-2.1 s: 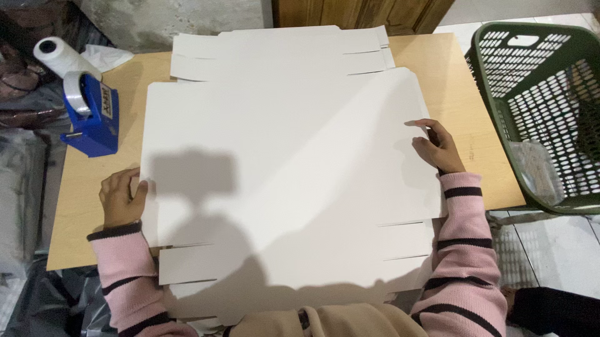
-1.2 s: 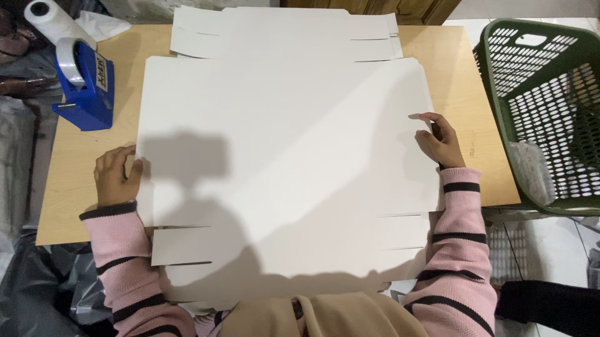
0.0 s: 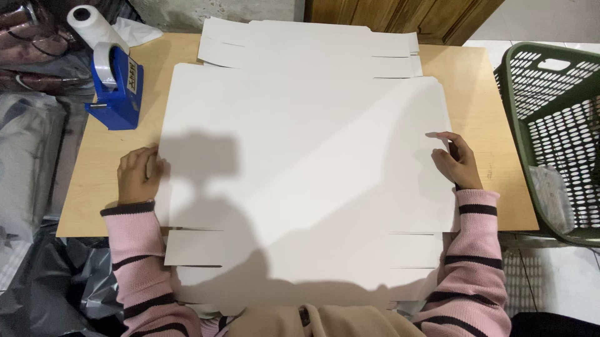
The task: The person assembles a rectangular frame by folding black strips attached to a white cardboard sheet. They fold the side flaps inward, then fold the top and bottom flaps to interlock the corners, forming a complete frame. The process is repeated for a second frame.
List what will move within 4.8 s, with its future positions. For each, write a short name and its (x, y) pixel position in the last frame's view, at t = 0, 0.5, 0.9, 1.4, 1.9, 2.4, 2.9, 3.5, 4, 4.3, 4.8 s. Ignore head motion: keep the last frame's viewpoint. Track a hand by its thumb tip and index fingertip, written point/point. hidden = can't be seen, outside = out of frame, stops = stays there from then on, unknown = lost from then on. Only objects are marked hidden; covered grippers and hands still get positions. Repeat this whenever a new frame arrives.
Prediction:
white and black cardboard box blank: (306, 159) (306, 159) (306, 159) (305, 163) (305, 159) (321, 163) (316, 162) (316, 160) (312, 156) (312, 152) (310, 148)
left hand: (162, 163)/(156, 148) (158, 165)/(155, 148) (148, 161)/(156, 150) (153, 166)/(155, 149) (154, 163)/(154, 144) (255, 166)/(262, 137) (299, 171)/(306, 144) (311, 173)/(334, 154) (321, 184)/(337, 164) (320, 184)/(339, 167) (321, 181)/(339, 163)
right hand: (438, 151)/(438, 137) (437, 150)/(438, 137) (434, 151)/(433, 135) (434, 150)/(433, 135) (433, 150)/(436, 129) (432, 127)/(419, 96) (335, 168)/(329, 125) (352, 157)/(340, 152) (347, 149)/(363, 120) (356, 106)/(365, 88) (353, 179)/(351, 146)

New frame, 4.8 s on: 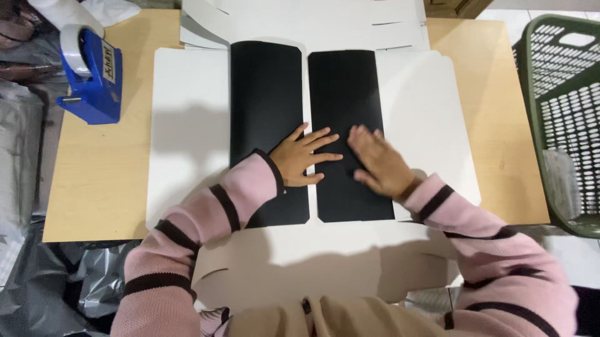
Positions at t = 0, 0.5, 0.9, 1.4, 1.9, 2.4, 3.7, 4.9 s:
white and black cardboard box blank: (309, 145) (309, 143) (304, 147) (305, 145) (306, 145) (304, 149) (280, 148) (288, 148)
left hand: (321, 177)/(340, 158) (321, 173)/(340, 154) (312, 204)/(323, 184) (253, 119)/(245, 92) (260, 115)/(236, 89) (266, 260)/(234, 222) (240, 208)/(219, 187) (207, 122)/(197, 88)
right hand: (356, 175)/(353, 140) (367, 93)/(363, 81) (258, 102)/(257, 73) (263, 100)/(259, 76) (264, 101)/(262, 76) (265, 97)/(262, 73) (203, 191)/(188, 162) (226, 83)/(236, 68)

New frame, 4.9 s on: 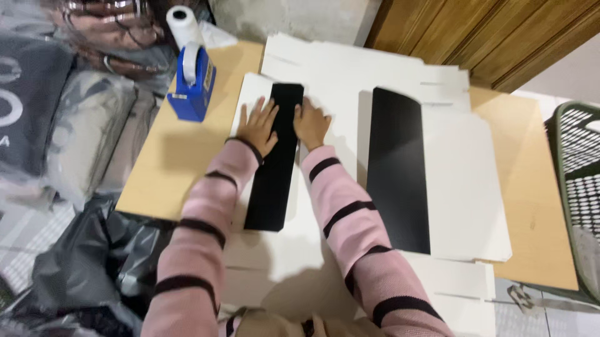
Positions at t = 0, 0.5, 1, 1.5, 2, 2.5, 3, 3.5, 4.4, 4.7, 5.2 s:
white and black cardboard box blank: (336, 173) (336, 173) (337, 173) (336, 174) (334, 177) (341, 166) (347, 163) (371, 180) (361, 166) (352, 164) (354, 161)
left hand: (275, 135)/(275, 106) (273, 139)/(277, 111) (275, 139)/(278, 112) (273, 139)/(276, 113) (272, 138)/(276, 113) (274, 133)/(279, 107) (275, 130)/(280, 105) (393, 142)/(402, 123) (439, 217)/(438, 179) (438, 220)/(434, 183) (434, 213)/(433, 181)
right hand: (297, 107)/(308, 97) (291, 115)/(301, 91) (294, 140)/(302, 121) (289, 168)/(296, 142) (286, 194)/(291, 168) (287, 211)/(284, 185) (281, 233)/(266, 205) (482, 219)/(490, 161) (443, 180)/(442, 157) (427, 156)/(439, 137) (438, 147)/(444, 128)

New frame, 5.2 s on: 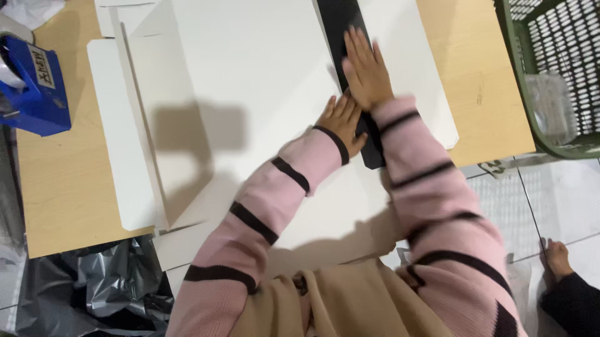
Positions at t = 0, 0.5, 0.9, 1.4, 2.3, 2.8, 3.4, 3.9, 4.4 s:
white and black cardboard box blank: (264, 112) (262, 111) (265, 113) (272, 111) (268, 118) (269, 129) (272, 127) (264, 129) (270, 129)
left hand: (364, 138)/(355, 103) (358, 153)/(356, 118) (362, 194)/(367, 168) (360, 129)/(362, 129) (344, 83)/(353, 80) (335, 67)/(348, 61) (329, 31)/(336, 29) (322, 32)/(334, 20) (322, 23)/(339, 23)
right hand: (346, 63)/(349, 35) (366, 115)/(369, 98) (347, 131)/(371, 120) (375, 147)/(380, 152) (369, 136)/(379, 144) stops

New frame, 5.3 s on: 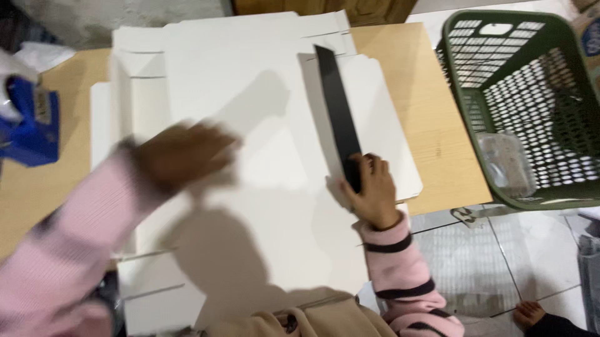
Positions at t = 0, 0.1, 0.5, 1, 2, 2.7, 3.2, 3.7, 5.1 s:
white and black cardboard box blank: (244, 159) (250, 157) (274, 139) (300, 135) (270, 137) (201, 175) (212, 165) (245, 177) (232, 172)
left hand: (220, 157)/(231, 135) (153, 248)/(156, 226) (221, 334)/outside outside (223, 325)/(225, 296) (2, 244)/(11, 232) (33, 253)/(37, 215) (195, 176)/(174, 148) (274, 250)/(280, 214)
right hand: (340, 180)/(354, 157) (346, 184)/(361, 150) (399, 202)/(401, 181) (482, 308)/(468, 298) (450, 174)/(432, 167) (350, 288)/(332, 283) (359, 139)/(380, 123) (378, 182)/(372, 146) (195, 204)/(172, 174)

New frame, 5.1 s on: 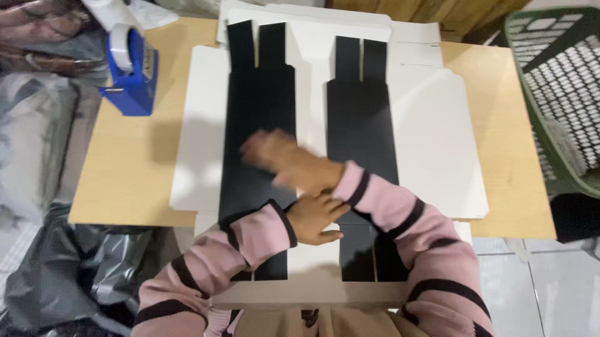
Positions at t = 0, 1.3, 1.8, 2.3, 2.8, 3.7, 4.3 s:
white and black cardboard box blank: (312, 154) (318, 160) (297, 166) hidden hidden (306, 153) (297, 147)
left hand: (339, 238)/(349, 205) (212, 237)/(209, 224) (178, 204)/(179, 198) (145, 190)/(152, 192) (218, 199)/(218, 193) (238, 191)/(196, 160) (233, 184)/(195, 156)
right hand: (280, 177)/(263, 143) (242, 248)/(220, 242) (204, 260)/(199, 254) unknown

